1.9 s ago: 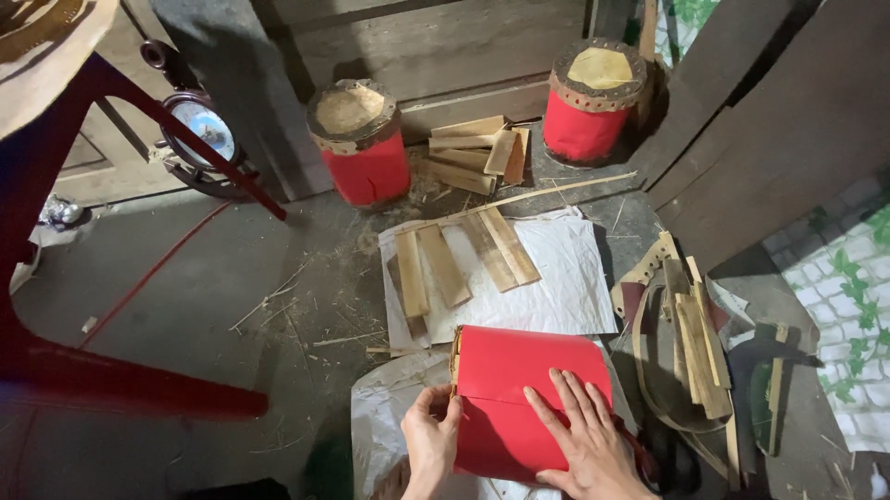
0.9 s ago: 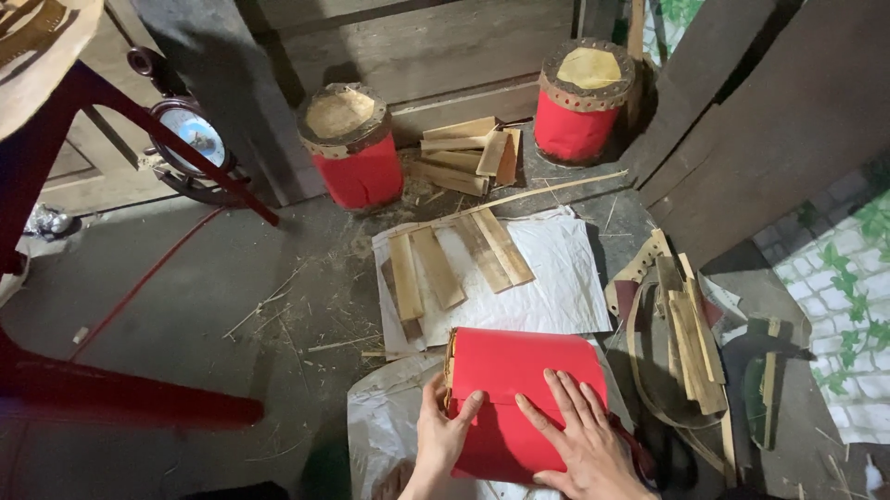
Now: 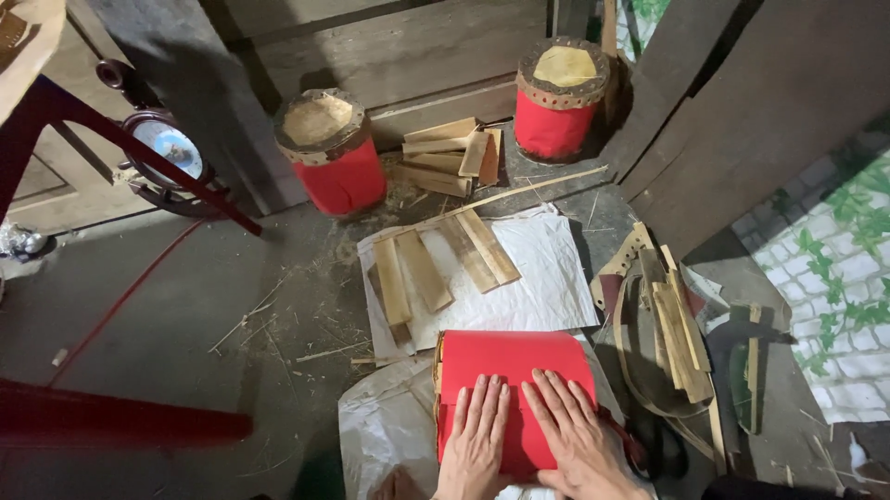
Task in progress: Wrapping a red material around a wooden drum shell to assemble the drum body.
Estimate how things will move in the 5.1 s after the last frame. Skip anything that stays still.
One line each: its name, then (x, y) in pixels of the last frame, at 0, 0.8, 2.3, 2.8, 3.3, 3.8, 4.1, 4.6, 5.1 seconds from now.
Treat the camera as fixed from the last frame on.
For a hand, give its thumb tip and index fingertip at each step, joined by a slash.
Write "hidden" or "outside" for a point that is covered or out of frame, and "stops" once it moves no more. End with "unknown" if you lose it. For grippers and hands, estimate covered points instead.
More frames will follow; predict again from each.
left hand: (517, 458)/(505, 387) (500, 439)/(506, 400) (501, 448)/(506, 412) (504, 451)/(507, 412) (505, 458)/(512, 413) (512, 473)/(520, 413) (517, 480)/(523, 415) (509, 460)/(521, 413) (511, 447)/(512, 412)
right hand: (537, 479)/(529, 386) (595, 441)/(606, 423) (593, 433)/(599, 424) (597, 433)/(597, 431) (595, 431)/(595, 429) (584, 423)/(596, 418) (584, 422)/(594, 416) (549, 442)/(572, 385) (528, 456)/(519, 395)

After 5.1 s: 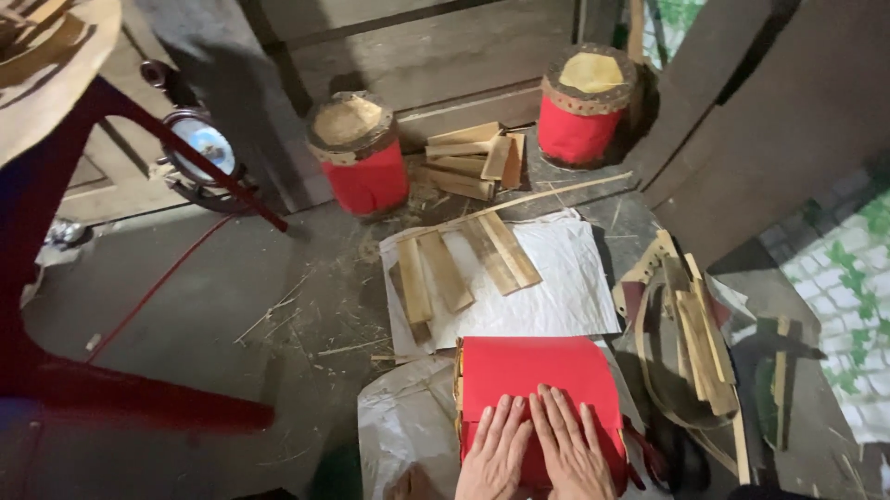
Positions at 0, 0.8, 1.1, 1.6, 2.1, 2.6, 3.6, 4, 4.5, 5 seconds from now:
wooden drum shell wrapped in red sheet: (538, 410) (536, 398) (537, 391) (537, 389) (534, 398) (540, 393) (541, 407) stops
left hand: (526, 452)/(528, 416) (469, 358)/(446, 335) (482, 374)/(455, 339) (487, 372)/(456, 337) (446, 345)/(443, 334) (448, 341)/(459, 332) (437, 343)/(474, 348) (453, 418)/(474, 424) (464, 415)/(483, 418) (463, 433)/(481, 439)
right hand: (542, 462)/(536, 399) (542, 420)/(529, 395) (538, 413)/(528, 400) (532, 417)/(526, 397) (544, 427)/(524, 397) (536, 422)/(527, 401) (549, 464)/(529, 404) (543, 494)/(529, 402) stops

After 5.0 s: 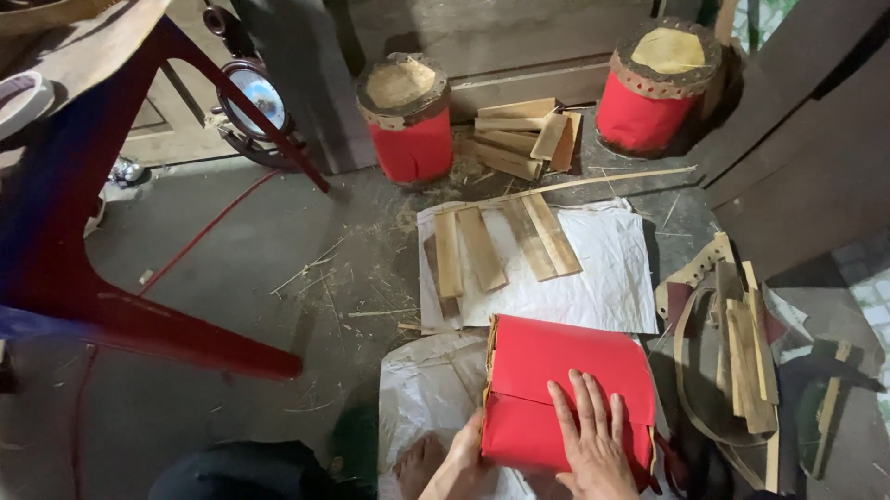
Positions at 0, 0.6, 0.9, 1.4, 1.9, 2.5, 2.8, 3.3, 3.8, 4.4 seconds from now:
left hand: (484, 410)/(501, 418) (487, 431)/(501, 420) (495, 435)/(500, 427) (485, 436)/(493, 430) (479, 434)/(497, 436) (489, 433)/(504, 427) (466, 432)/(476, 435) (529, 416)/(506, 357) (538, 462)/(515, 361) (533, 459)/(519, 368)
right hand: (559, 479)/(558, 386) (563, 473)/(556, 377) (563, 473)/(557, 379) (566, 471)/(557, 374) (566, 473)/(557, 373) (565, 473)/(556, 374) (560, 470)/(556, 376) (572, 462)/(556, 375) (560, 466)/(556, 374) (559, 469)/(559, 376)

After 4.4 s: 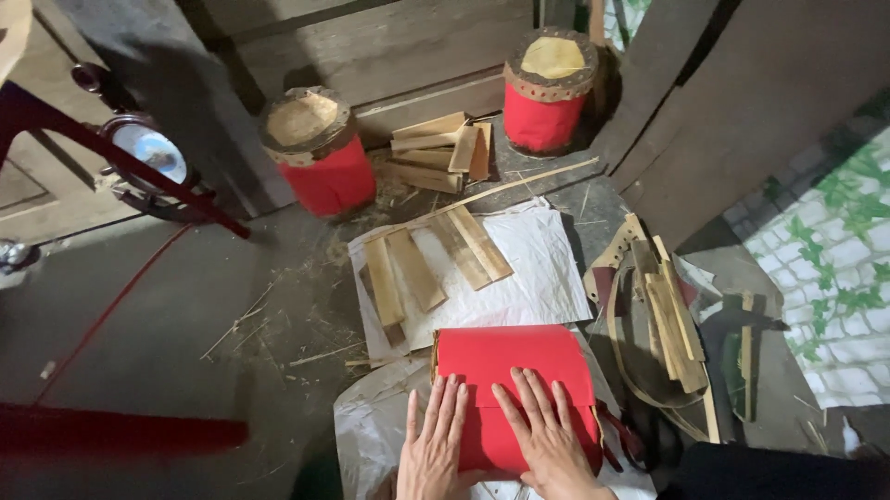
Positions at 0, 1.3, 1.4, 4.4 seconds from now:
wooden drum shell wrapped in red sheet: (513, 403) (509, 394) (508, 394) (486, 369)
left hand: (496, 472)/(463, 387) (464, 433)/(472, 391) (459, 415)/(470, 391) (477, 385)/(469, 381)
right hand: (523, 475)/(501, 386) (667, 320)/(668, 299) (640, 352)/(635, 348) outside

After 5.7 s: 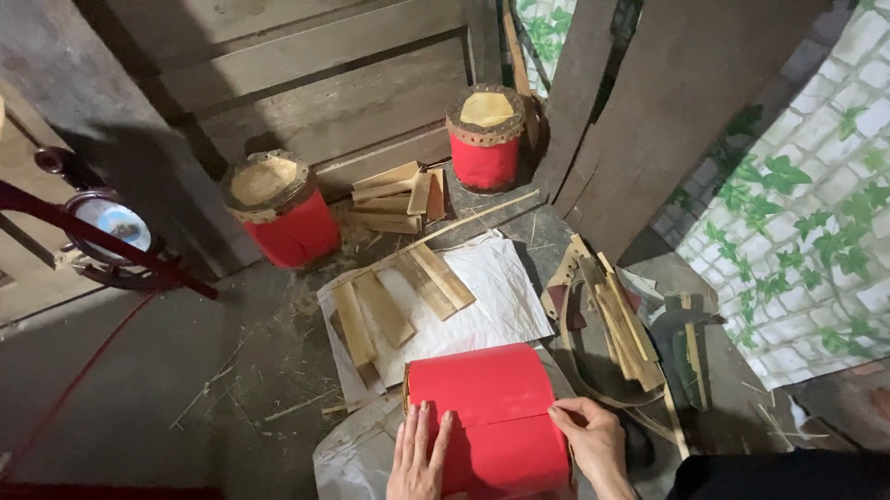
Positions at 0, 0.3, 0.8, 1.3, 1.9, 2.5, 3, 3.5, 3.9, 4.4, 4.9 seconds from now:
left hand: (474, 493)/(447, 417) (469, 491)/(442, 416) (470, 499)/(443, 415) (471, 499)/(444, 414) (475, 497)/(444, 412) (458, 482)/(431, 411) (451, 471)/(427, 412) (393, 484)/(403, 482) (429, 495)/(444, 487) (443, 491)/(449, 484) outside
right hand: (554, 415)/(556, 414) (549, 411)/(554, 411) (551, 408)/(553, 415) (553, 407)/(553, 402) (538, 401)/(550, 381) (466, 487)/(456, 427) (462, 480)/(439, 413) (448, 486)/(437, 415) stops

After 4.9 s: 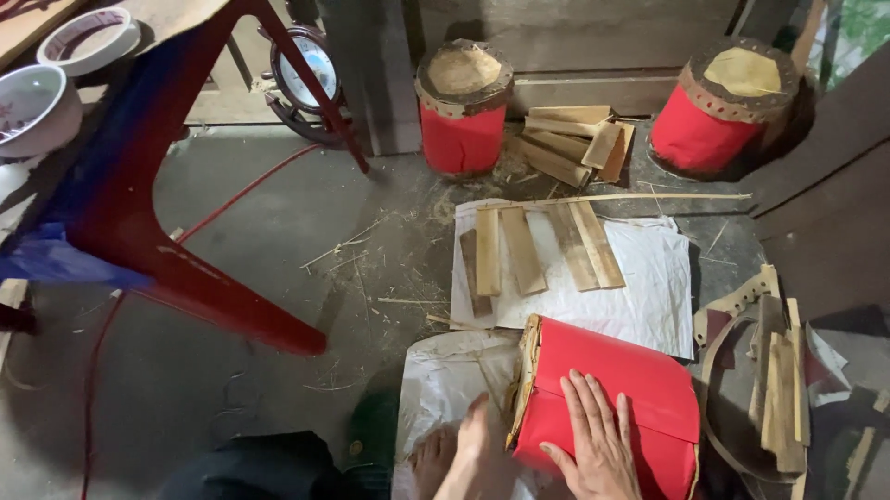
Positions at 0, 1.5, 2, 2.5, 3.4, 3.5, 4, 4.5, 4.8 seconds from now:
right hand: (543, 447)/(567, 383) (542, 445)/(569, 380) (541, 447)/(566, 382) (539, 448)/(565, 384) (543, 448)/(568, 384) (561, 454)/(569, 385) (575, 452)/(567, 383) (571, 457)/(565, 381) (571, 459)/(566, 381)

